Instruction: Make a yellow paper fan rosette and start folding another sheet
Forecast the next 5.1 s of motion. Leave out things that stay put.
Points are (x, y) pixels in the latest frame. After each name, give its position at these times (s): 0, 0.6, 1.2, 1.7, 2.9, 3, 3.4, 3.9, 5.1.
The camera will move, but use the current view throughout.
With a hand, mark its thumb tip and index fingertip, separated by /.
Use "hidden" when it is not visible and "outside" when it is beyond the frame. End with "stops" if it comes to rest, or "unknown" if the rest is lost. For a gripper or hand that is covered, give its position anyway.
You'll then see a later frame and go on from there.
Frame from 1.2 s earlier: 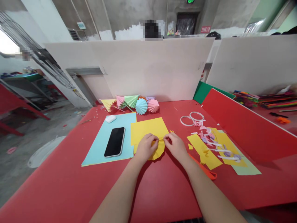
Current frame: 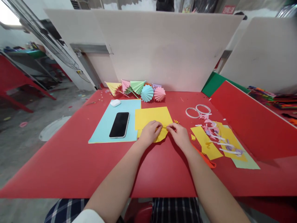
yellow pleated paper rosette: (161, 133) (161, 125) (161, 125) (164, 130) (163, 126) (163, 126) (163, 127) (163, 128) (163, 129)
left hand: (162, 127)/(162, 128) (152, 118)/(150, 115) (157, 121)/(150, 114) (159, 124)/(156, 114) (152, 119)/(151, 114) (151, 119)/(151, 114) (151, 120)/(150, 115) (150, 120)/(149, 115) (165, 128)/(165, 130)
right hand: (168, 127)/(167, 128) (174, 122)/(173, 123) (175, 121)/(174, 123) (175, 122)/(177, 121) (174, 125)/(173, 123) (174, 125)/(173, 123) (174, 125)/(172, 123) (174, 125)/(172, 123) (168, 127)/(168, 127)

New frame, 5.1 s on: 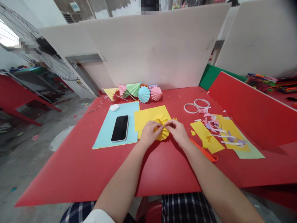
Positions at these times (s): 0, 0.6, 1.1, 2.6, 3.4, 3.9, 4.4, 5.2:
left hand: (163, 126)/(163, 129) (163, 126)/(163, 128) (160, 124)/(160, 126) (160, 125)/(160, 126) (160, 124)/(161, 123) stops

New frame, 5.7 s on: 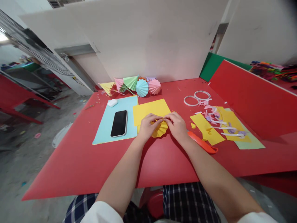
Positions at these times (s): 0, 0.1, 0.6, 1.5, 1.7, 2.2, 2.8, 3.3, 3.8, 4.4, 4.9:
yellow pleated paper rosette: (159, 126) (159, 128) (159, 130) (159, 129) (159, 129) (159, 128) (158, 121) stops
right hand: (165, 119)/(163, 119) (165, 119)/(164, 119) (166, 118)/(163, 118) (166, 119)/(161, 116) (167, 118)/(162, 115) (165, 119)/(161, 119) (165, 119)/(161, 118) (166, 117)/(163, 115) (167, 118)/(167, 111) (167, 119)/(166, 119) (166, 119)/(163, 119)

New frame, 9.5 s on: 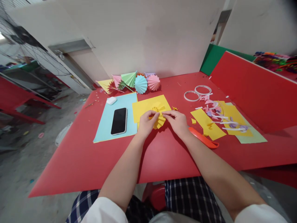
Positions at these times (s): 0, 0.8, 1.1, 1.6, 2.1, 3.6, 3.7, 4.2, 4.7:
yellow pleated paper rosette: (158, 117) (159, 118) (158, 118) (159, 117) (159, 116) (159, 120) (159, 119) (160, 123) (160, 124)
left hand: (159, 113)/(158, 117) (160, 114)/(160, 114) (159, 114)/(159, 113) (160, 115)/(160, 113) (159, 114)/(159, 113) (162, 116)/(163, 113) (161, 116)/(163, 113) (163, 117)/(164, 114) (163, 117)/(164, 115)

